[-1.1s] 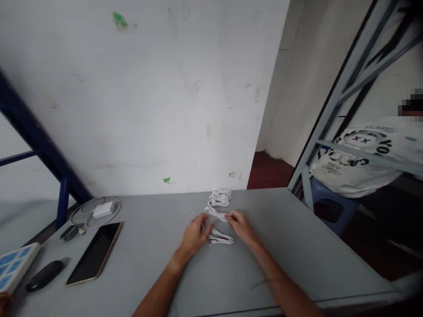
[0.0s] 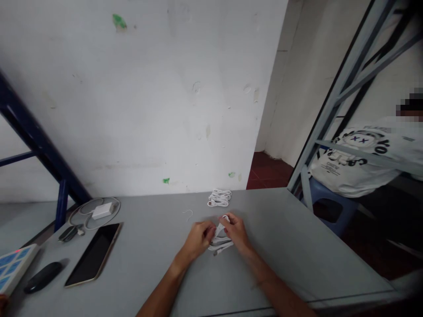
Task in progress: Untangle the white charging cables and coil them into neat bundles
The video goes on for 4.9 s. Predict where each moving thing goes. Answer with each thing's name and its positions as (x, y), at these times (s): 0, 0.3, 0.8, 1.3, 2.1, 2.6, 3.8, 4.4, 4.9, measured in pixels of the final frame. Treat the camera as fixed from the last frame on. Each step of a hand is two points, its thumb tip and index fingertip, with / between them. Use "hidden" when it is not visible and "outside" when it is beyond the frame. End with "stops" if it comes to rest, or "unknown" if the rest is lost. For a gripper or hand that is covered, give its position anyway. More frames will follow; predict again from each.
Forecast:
white charging cable: (221, 226) (216, 221) (207, 225) (214, 232) (217, 229) (219, 228) (221, 222) (221, 227) (230, 228)
left hand: (218, 228)/(215, 238) (213, 220)/(211, 229) (214, 226)/(212, 235) (218, 236)/(216, 245) (217, 232)/(215, 242) (215, 231)/(214, 240) (215, 228)/(213, 236) (210, 227)/(210, 234) (200, 228)/(195, 232)
right hand: (218, 219)/(222, 223) (217, 222)/(213, 222) (217, 224)/(212, 221) (216, 224)/(217, 227) (223, 217)/(215, 220) (213, 231)/(209, 220) (218, 234)/(210, 217) (221, 236)/(211, 220) (229, 238)/(219, 225)

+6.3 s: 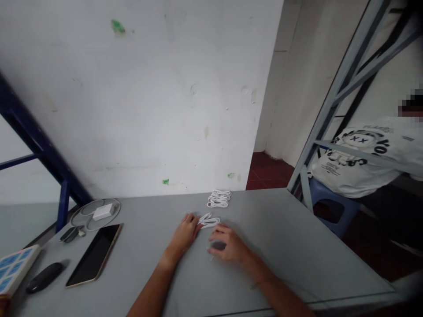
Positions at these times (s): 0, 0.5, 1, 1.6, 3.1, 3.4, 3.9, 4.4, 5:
white charging cable: (208, 218) (199, 223) (173, 211) stops
white charging cable: (211, 223) (204, 227) (184, 213) stops
white charging cable: (217, 205) (217, 205) (217, 205) (217, 205) (215, 219) (208, 226) (208, 231) (212, 232) (205, 227)
left hand: (202, 224)/(202, 225) (197, 231)/(194, 235) (186, 218)/(188, 219) (214, 229)/(212, 228) (204, 218)/(206, 216) (209, 219)/(209, 221) (211, 222)/(212, 228) (215, 237)/(216, 222) (210, 219)/(208, 227)
right hand: (211, 249)/(208, 242) (220, 236)/(217, 239) (220, 224)/(216, 221) (217, 223)/(214, 222) (216, 222)/(213, 225) (208, 230)/(206, 235) (211, 227)/(213, 234) (214, 224)/(215, 228) (210, 227)/(209, 230)

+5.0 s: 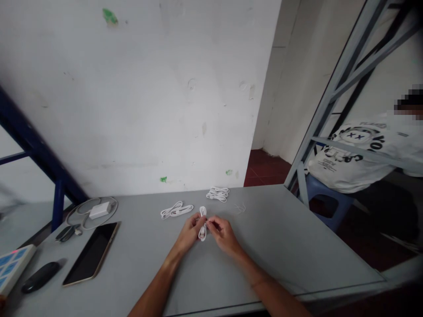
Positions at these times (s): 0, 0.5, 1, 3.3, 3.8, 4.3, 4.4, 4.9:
white charging cable: (203, 224) (204, 222) (205, 226) (217, 230) (211, 217) (215, 224) (209, 218) (190, 209)
left hand: (208, 216)/(206, 225) (208, 218)/(207, 223) (205, 223)/(209, 215) (208, 226)/(214, 224) (207, 224)/(211, 220) (205, 229)/(214, 223) (201, 224)/(208, 219) (193, 212)/(194, 205)
right hand: (208, 224)/(207, 227) (210, 226)/(209, 232) (209, 226)/(209, 231) (215, 229)/(218, 233) (210, 224)/(207, 225) (230, 211)/(228, 213) (235, 210)/(234, 213) (240, 208)/(240, 208)

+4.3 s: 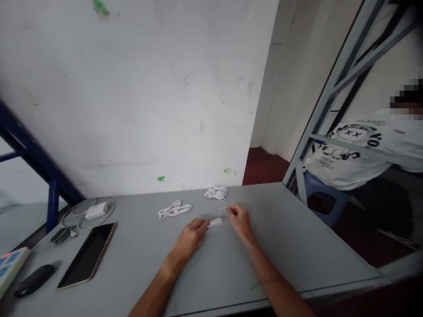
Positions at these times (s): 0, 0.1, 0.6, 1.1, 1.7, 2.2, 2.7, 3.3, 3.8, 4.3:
white charging cable: (213, 224) (207, 218) (188, 208) (185, 211) stops
white charging cable: (215, 195) (215, 195) (215, 195) (216, 197) (216, 211) (214, 212) (212, 214) (219, 222) (214, 221) (212, 220)
left hand: (203, 229)/(212, 223) (200, 224)/(206, 218) (191, 211)/(192, 204) (209, 203)/(210, 202) (218, 218)/(216, 225) (213, 218)/(211, 227) (213, 218)/(210, 229) (217, 222)/(213, 235) (214, 230)/(213, 239) (211, 221)/(207, 232)
right hand: (228, 210)/(226, 212) (234, 209)/(232, 211) (238, 207)/(238, 206) (230, 207)/(229, 212) (214, 218)/(211, 218) (216, 219)/(214, 222) (214, 221)/(211, 216) (217, 214)/(213, 224) (219, 214)/(213, 219) (210, 228)/(210, 224)

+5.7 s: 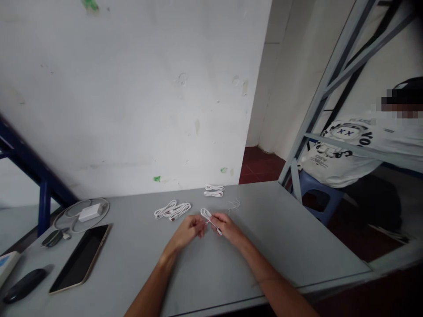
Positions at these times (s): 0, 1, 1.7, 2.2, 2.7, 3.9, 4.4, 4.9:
white charging cable: (210, 219) (210, 220) (205, 217) (192, 221) (181, 209) stops
white charging cable: (213, 194) (213, 194) (213, 194) (213, 194) (210, 194) (202, 213) stops
left hand: (208, 224)/(204, 232) (195, 214)/(195, 222) (205, 214)/(204, 211) (184, 210)/(183, 208) (192, 227)/(199, 227) (202, 212)/(199, 217) (204, 212)/(201, 220) (203, 214)/(203, 223)
right hand: (210, 218)/(211, 225) (213, 223)/(215, 230) (207, 223)/(203, 214) (212, 223)/(214, 228) (216, 203)/(214, 194) unknown

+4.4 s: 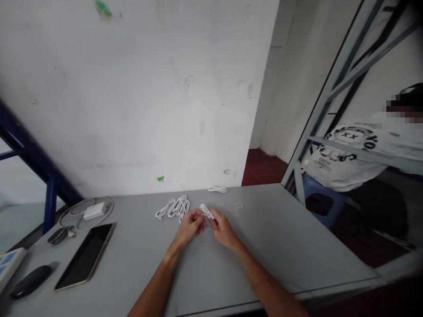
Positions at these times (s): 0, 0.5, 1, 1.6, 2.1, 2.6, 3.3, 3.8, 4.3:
white charging cable: (208, 213) (208, 214) (210, 216) (210, 218) (210, 217) (208, 216) (211, 226) (213, 211) (223, 202)
left hand: (208, 214)/(204, 221) (207, 215)/(206, 224) (209, 224)/(207, 231) (207, 217)/(204, 226) (213, 222)/(210, 230) (208, 221)/(210, 224) (202, 223)/(199, 227) (205, 227)/(202, 230) (224, 219)/(223, 218)
right hand: (210, 220)/(205, 211) (211, 219)/(205, 212) (211, 218)/(208, 213) (215, 215)/(211, 228) (211, 216)/(210, 214) (209, 217)/(209, 218) (215, 220)/(214, 222) (220, 211)/(221, 208) (229, 203)/(229, 201)

